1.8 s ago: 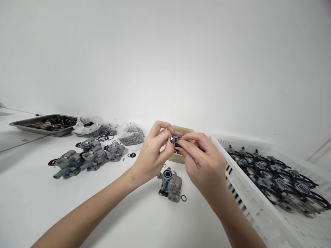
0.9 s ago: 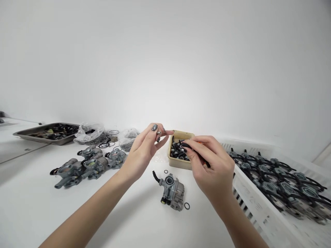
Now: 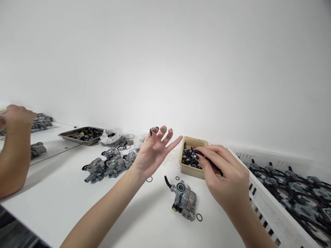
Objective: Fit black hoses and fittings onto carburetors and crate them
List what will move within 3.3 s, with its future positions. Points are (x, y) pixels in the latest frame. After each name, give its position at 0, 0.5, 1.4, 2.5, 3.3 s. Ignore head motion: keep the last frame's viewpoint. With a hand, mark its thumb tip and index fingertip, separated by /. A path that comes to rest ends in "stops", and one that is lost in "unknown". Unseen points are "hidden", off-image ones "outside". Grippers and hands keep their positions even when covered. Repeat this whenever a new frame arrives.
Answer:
small metal cap fitting with black elbow: (198, 154) (196, 154) (195, 154) (190, 155) (190, 157)
left hand: (155, 131)/(157, 133) (157, 152)/(159, 153) (153, 150)/(155, 151) (156, 167)/(155, 167) (157, 164)/(155, 165)
right hand: (204, 154)/(196, 151) (203, 154)/(195, 153) (200, 154)/(192, 152) (194, 155)/(187, 154) (192, 157)/(187, 155)

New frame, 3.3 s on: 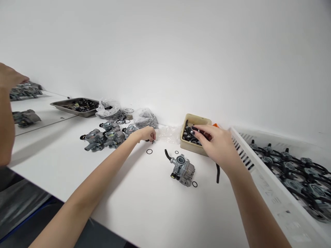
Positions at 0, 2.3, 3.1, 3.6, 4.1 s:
right hand: (196, 131)/(191, 129) outside unknown

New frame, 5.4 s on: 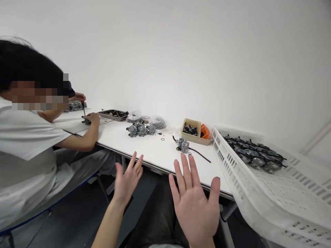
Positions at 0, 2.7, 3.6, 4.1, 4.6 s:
left hand: (129, 164)/(140, 148) (166, 198)/(171, 184) unknown
right hand: (211, 177)/(186, 157) (202, 193)/(186, 182) unknown

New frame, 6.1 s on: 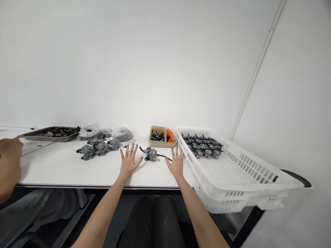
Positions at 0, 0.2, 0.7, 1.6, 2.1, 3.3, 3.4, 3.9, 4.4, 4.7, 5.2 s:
left hand: (141, 157)/(137, 145) (141, 156)/(137, 145) (140, 157)/(137, 146) (140, 157)/(138, 147) (140, 159)/(138, 156) (141, 162)/(139, 159) (141, 162)/(138, 159) (141, 162)/(139, 159) (140, 156)/(138, 151) (139, 143)/(137, 141) (144, 145)/(144, 146)
right hand: (168, 158)/(172, 148) (169, 158)/(173, 148) (169, 158)/(173, 149) (169, 158)/(172, 150) (168, 161)/(169, 159) (167, 162)/(168, 160) (167, 162)/(168, 160) (167, 162)/(168, 161) (168, 158)/(167, 155) (163, 150)/(161, 149) (158, 154)/(157, 155)

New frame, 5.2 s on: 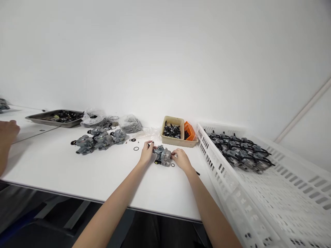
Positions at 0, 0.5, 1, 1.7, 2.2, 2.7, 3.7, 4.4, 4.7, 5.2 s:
grey metal carburetor: (163, 156) (163, 156) (163, 156) (166, 158) (167, 159) stops
long black rubber hose: (186, 164) (184, 148) (191, 158) (187, 148) (191, 148) stops
left hand: (154, 142)/(153, 142) (154, 144)/(152, 145) (152, 143)/(150, 140) (164, 150)/(164, 148) (166, 152)/(167, 151) (167, 153)/(168, 151) (167, 153)/(168, 149) stops
right hand: (172, 155)/(170, 155) (183, 147)/(180, 143) (183, 147)/(183, 140) (176, 148)/(173, 147) (175, 147)/(174, 148) (177, 145)/(176, 148) (173, 150)/(172, 148) (173, 148)/(173, 148) stops

